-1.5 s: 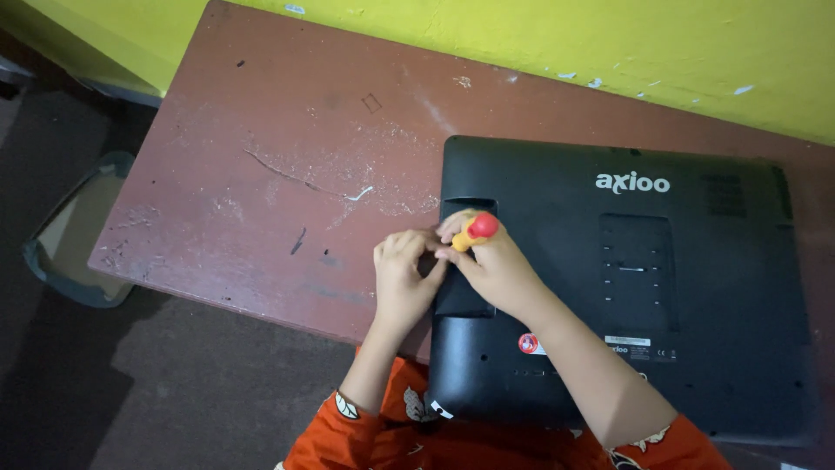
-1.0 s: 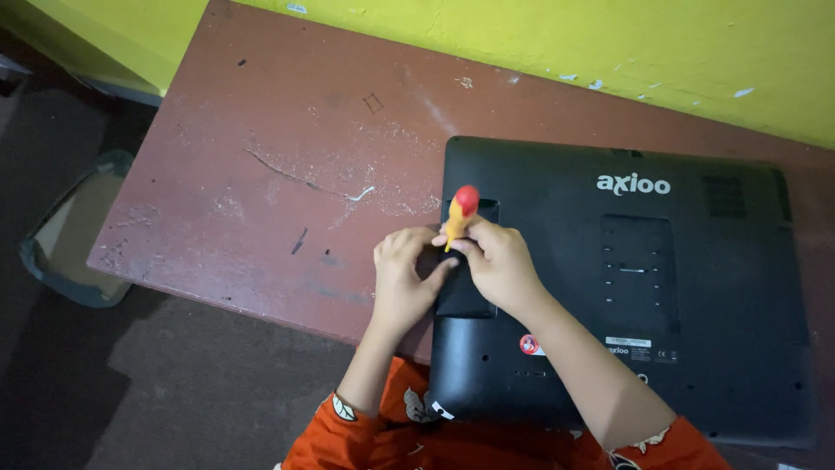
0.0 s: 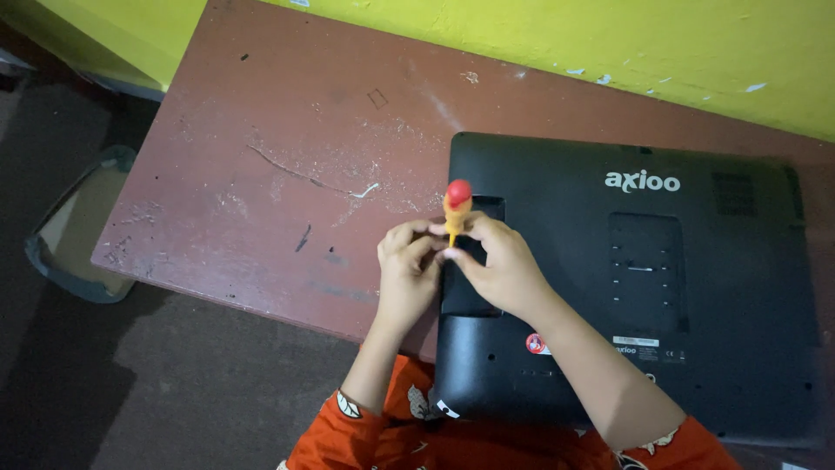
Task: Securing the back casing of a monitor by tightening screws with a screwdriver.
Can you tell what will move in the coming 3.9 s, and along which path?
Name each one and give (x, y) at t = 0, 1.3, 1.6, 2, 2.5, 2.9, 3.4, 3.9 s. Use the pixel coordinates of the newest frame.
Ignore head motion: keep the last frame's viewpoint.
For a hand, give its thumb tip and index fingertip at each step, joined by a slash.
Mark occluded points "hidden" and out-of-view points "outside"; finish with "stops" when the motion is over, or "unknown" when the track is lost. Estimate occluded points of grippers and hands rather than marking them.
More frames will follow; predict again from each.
yellow screwdriver with red cap: (457, 211) (462, 208) (462, 233) (481, 214) (483, 210) (491, 209) (481, 214) (461, 220)
right hand: (440, 251)/(446, 225) (455, 239)/(458, 218) (446, 247)/(454, 234) (460, 239)/(461, 222) (466, 239)/(461, 207) (468, 241)/(465, 207) (464, 242)/(459, 218) (444, 252)/(452, 237)

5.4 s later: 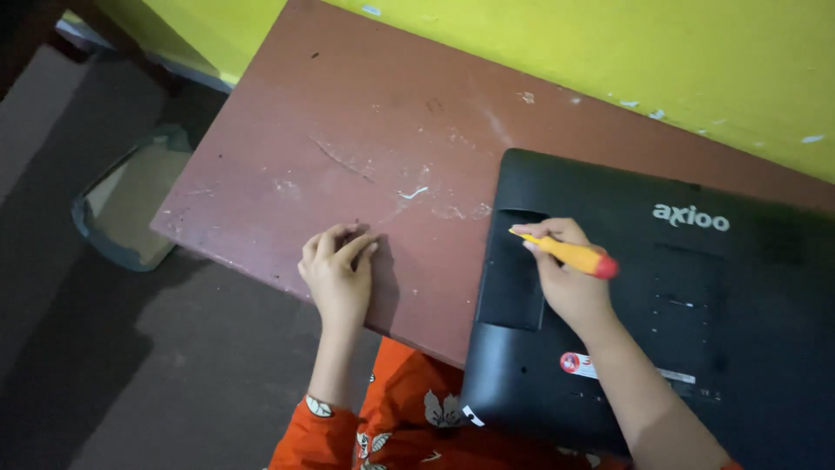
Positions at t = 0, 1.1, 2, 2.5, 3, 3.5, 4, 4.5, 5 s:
yellow screwdriver with red cap: (571, 255) (693, 217) (605, 292) (488, 264) (494, 300) (492, 311) (464, 312) (478, 321) (465, 299)
black Axioo monitor: (668, 317) (646, 334) (646, 424) (651, 397) (654, 377) stops
left hand: (372, 248)/(371, 243) (514, 363)/(519, 328) outside unknown
right hand: (522, 241)/(530, 237) (628, 204)/(644, 206) (556, 308)/(568, 300) (457, 286)/(458, 281) (470, 311)/(459, 301) (476, 323)/(455, 286) (450, 313)/(451, 310) (475, 319)/(451, 310) (462, 305)/(453, 290)

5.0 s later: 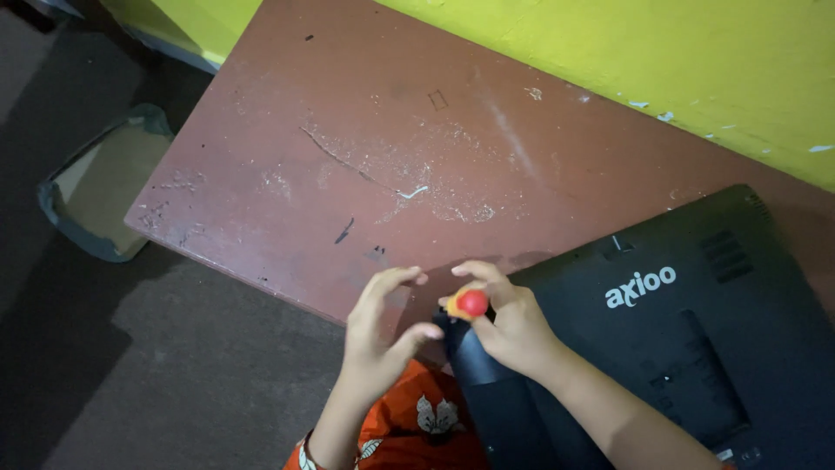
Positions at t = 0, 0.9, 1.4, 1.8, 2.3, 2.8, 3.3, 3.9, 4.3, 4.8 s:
yellow screwdriver with red cap: (465, 304) (452, 316) (457, 329) (435, 331) (447, 327) (465, 295) (448, 332) (479, 293) (481, 295) (493, 294)
left hand: (443, 335)/(421, 273) (445, 325)/(448, 278) (477, 355)/(433, 274) (463, 331)/(429, 274) (453, 331)/(457, 287) (478, 361)/(428, 268) (473, 329)/(448, 281) (390, 302)/(395, 289) (378, 305)/(384, 295) (431, 315)/(421, 285)
right hand: (461, 311)/(452, 295) (479, 315)/(451, 280) (447, 324)/(441, 326) (451, 325)/(447, 313) (464, 321)/(433, 314) (454, 304)/(455, 311) (446, 333)/(446, 318) (464, 305)/(454, 298) stops

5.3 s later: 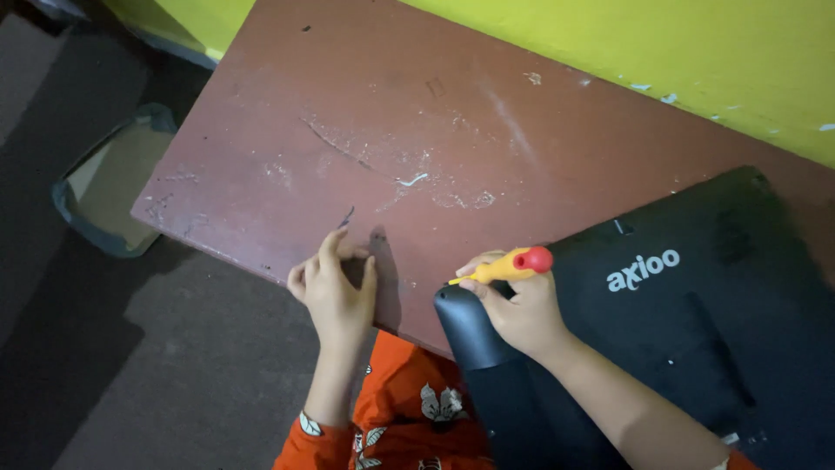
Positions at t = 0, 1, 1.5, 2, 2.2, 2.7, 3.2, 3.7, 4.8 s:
yellow screwdriver with red cap: (504, 268) (656, 227) outside (831, 466) (804, 392) (812, 334) (616, 323) (545, 347) (551, 377)
black Axioo monitor: (661, 372) (661, 372) (659, 385) (644, 366) (615, 332) (632, 331) (643, 336) stops
left hand: (373, 264)/(348, 230) (357, 259)/(351, 247) (541, 291)/(546, 253) (501, 327)/(498, 278) (477, 374)/(461, 318) outside/(504, 405) outside/(498, 407) outside/(498, 418) (493, 437)/(501, 438)
right hand: (458, 280)/(464, 277) (622, 188)/(631, 193) outside/(816, 461) (813, 424)/(800, 398) (786, 359)/(763, 326) (788, 302)/(796, 281) (541, 326)/(537, 322) (505, 356)/(509, 351) (514, 370)/(510, 351)

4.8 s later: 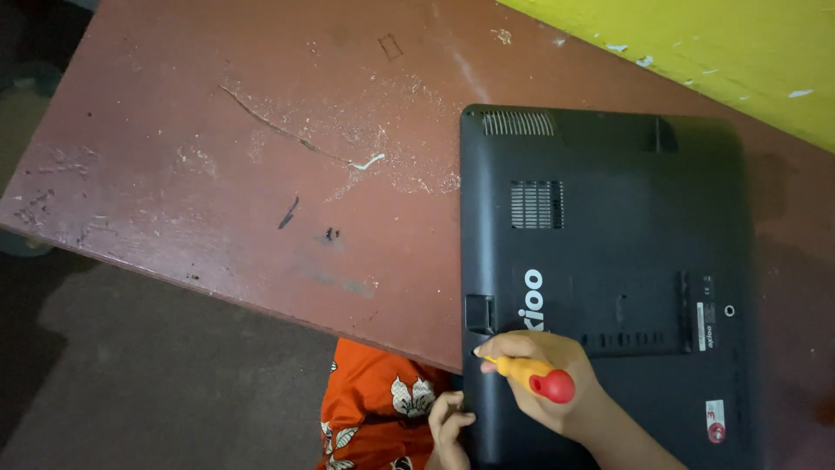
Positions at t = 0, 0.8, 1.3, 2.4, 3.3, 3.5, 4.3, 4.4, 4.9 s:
yellow screwdriver with red cap: (530, 375) (501, 375) (507, 351) (515, 356) (519, 389) (517, 384) (510, 402) (532, 394) (516, 378)
left hand: (466, 423)/(474, 423) outside/(471, 419) (476, 466)/(446, 410) (410, 362)/(413, 342) (411, 358)/(425, 344) (416, 360)/(427, 342) (485, 367)/(474, 383) (500, 367)/(484, 373) (490, 375)/(499, 370)
right hand: (490, 368)/(485, 350) (493, 361)/(491, 355) (506, 359)/(480, 348) (507, 368)/(509, 362) (523, 416)/(489, 363) (521, 422)/(511, 359) outside/(525, 400) (507, 456)/(521, 392) (537, 413)/(505, 393)

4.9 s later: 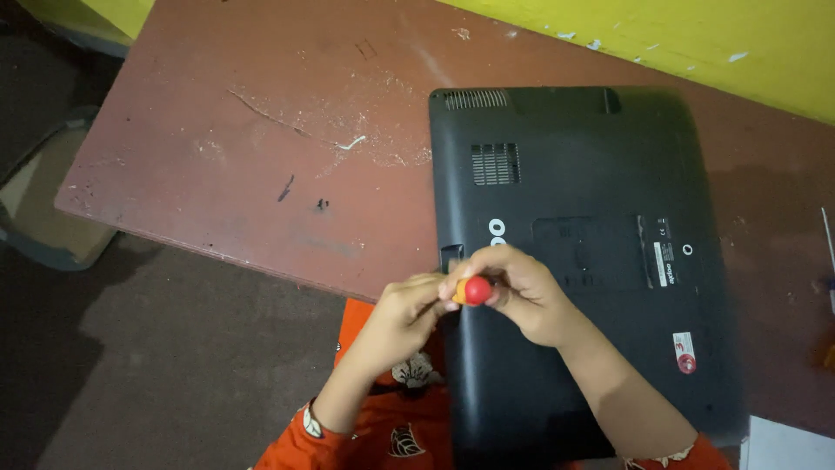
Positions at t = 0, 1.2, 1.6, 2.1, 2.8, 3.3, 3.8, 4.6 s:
yellow screwdriver with red cap: (470, 291) (497, 283) (486, 311) (482, 313) (482, 307) (459, 301) (473, 288) (477, 305)
left hand: (457, 304)/(464, 299) (358, 284)/(365, 272) (361, 287)/(370, 277) (366, 286)/(372, 274) (495, 308)/(474, 287) (496, 308)/(457, 285) (482, 304)/(485, 259) (501, 318)/(472, 289)
right hand: (474, 297)/(452, 290) (492, 285)/(477, 274) (481, 310)/(469, 296) (472, 315)/(461, 295) (460, 307)/(466, 307) (449, 310)/(445, 287) (461, 295)/(458, 301) (454, 305)/(460, 295)

